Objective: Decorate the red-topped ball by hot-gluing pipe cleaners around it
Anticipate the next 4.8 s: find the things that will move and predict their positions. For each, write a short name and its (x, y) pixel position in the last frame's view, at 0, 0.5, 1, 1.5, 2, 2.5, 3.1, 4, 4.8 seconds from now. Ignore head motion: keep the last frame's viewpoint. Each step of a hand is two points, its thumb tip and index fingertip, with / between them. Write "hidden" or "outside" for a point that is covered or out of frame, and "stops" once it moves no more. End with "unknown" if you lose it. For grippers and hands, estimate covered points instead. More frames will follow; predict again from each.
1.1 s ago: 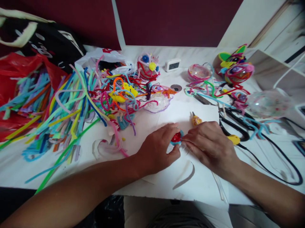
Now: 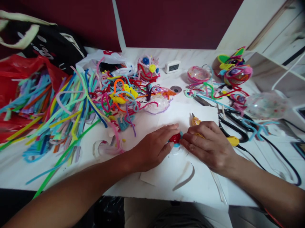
right hand: (187, 143)/(180, 143) (187, 145)/(180, 146) (185, 146)/(180, 144) (186, 146)/(180, 143) (187, 147)/(180, 144) (186, 143)/(179, 144) (187, 141)/(181, 141) (183, 140)/(181, 136) (182, 142)/(176, 137)

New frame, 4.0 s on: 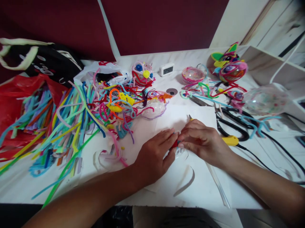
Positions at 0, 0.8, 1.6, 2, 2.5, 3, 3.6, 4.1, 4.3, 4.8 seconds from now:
left hand: (175, 149)/(181, 135) (175, 151)/(180, 132) (174, 151)/(180, 130) (174, 150)/(179, 130) (174, 149)/(180, 130) (174, 150)/(179, 129) (175, 150)/(180, 134) stops
right hand: (179, 145)/(178, 141) (179, 146)/(172, 142) (178, 147)/(173, 145) (179, 144)/(178, 149) (180, 144)/(176, 148) (182, 147)/(174, 140) (188, 142)/(180, 136) (188, 142)/(179, 138) (189, 142)/(181, 137) (189, 145)/(183, 140)

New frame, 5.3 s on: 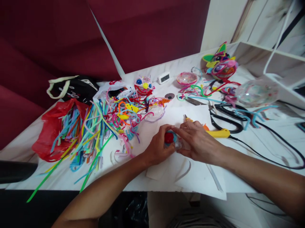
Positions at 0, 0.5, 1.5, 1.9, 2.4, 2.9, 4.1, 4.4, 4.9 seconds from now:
red-topped clear ball with blue trim: (172, 139) (168, 138) stops
light purple pipe cleaner: (159, 118) (159, 118) (159, 118) (159, 118) (159, 118) (159, 118) (189, 92) (197, 106) (201, 108)
left hand: (173, 145)/(173, 126) (169, 145)/(172, 126) (168, 146)/(169, 123) (168, 148)/(169, 123) (167, 146)/(167, 123) (164, 146)/(165, 123) (165, 145)/(166, 124) (164, 145)/(166, 124) (166, 144)/(168, 126)
right hand: (177, 149)/(171, 130) (171, 149)/(170, 135) (171, 149)/(170, 135) (171, 150)/(170, 136) (170, 149)/(168, 135) (174, 112)/(170, 116) (191, 114)/(193, 114) (183, 129)/(187, 130) (177, 138)/(181, 137)

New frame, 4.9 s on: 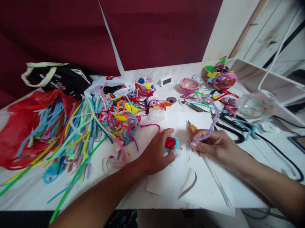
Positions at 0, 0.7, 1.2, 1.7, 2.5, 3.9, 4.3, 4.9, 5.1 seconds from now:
yellow hot glue gun: (193, 131) (193, 131) (193, 131) (193, 131) (193, 131) (193, 131) (193, 131) (201, 142) (201, 142)
light purple pipe cleaner: (216, 116) (228, 134) (233, 162) (223, 165) (208, 170) (213, 152) (197, 111) (185, 119) (185, 119)
left hand: (171, 152)/(174, 132) (174, 155)/(177, 133) (181, 160)/(184, 156) (176, 160)/(179, 159) (179, 171)/(180, 172) (167, 147)/(172, 143) (167, 142)/(166, 126) (171, 153)/(173, 135) (171, 152)/(173, 136)
right hand: (190, 147)/(192, 146) (189, 147)/(188, 144) (188, 160)/(185, 159) (212, 189)/(190, 178) (229, 175)/(223, 176) (246, 167)/(238, 169) (217, 113)/(214, 116) (210, 145)/(200, 133) (210, 146)/(199, 134)

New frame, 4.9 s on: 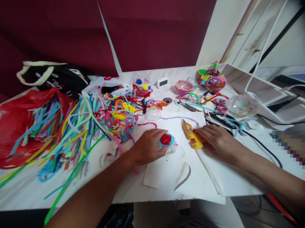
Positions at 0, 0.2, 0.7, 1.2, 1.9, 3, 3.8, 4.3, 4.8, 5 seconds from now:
yellow hot glue gun: (194, 137) (194, 138) (197, 135) (199, 141) (202, 151) (199, 149) stops

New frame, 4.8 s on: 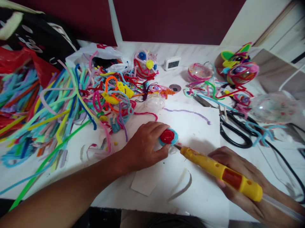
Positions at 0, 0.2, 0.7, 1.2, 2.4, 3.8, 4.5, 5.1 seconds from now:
yellow hot glue gun: (220, 171) (220, 169) (220, 171) (218, 173) (220, 169) (217, 160) (206, 146) (209, 154)
light purple pipe cleaner: (189, 111) (189, 111) (189, 111) (189, 111) (189, 111) (189, 111) (189, 111) (177, 112)
right hand: (217, 179)/(207, 166) (219, 179)/(207, 167) (217, 181)/(208, 169) (216, 176)/(207, 169) (220, 179)/(212, 170) (218, 171)/(212, 160) (216, 152)/(205, 138) (176, 111)/(174, 109)

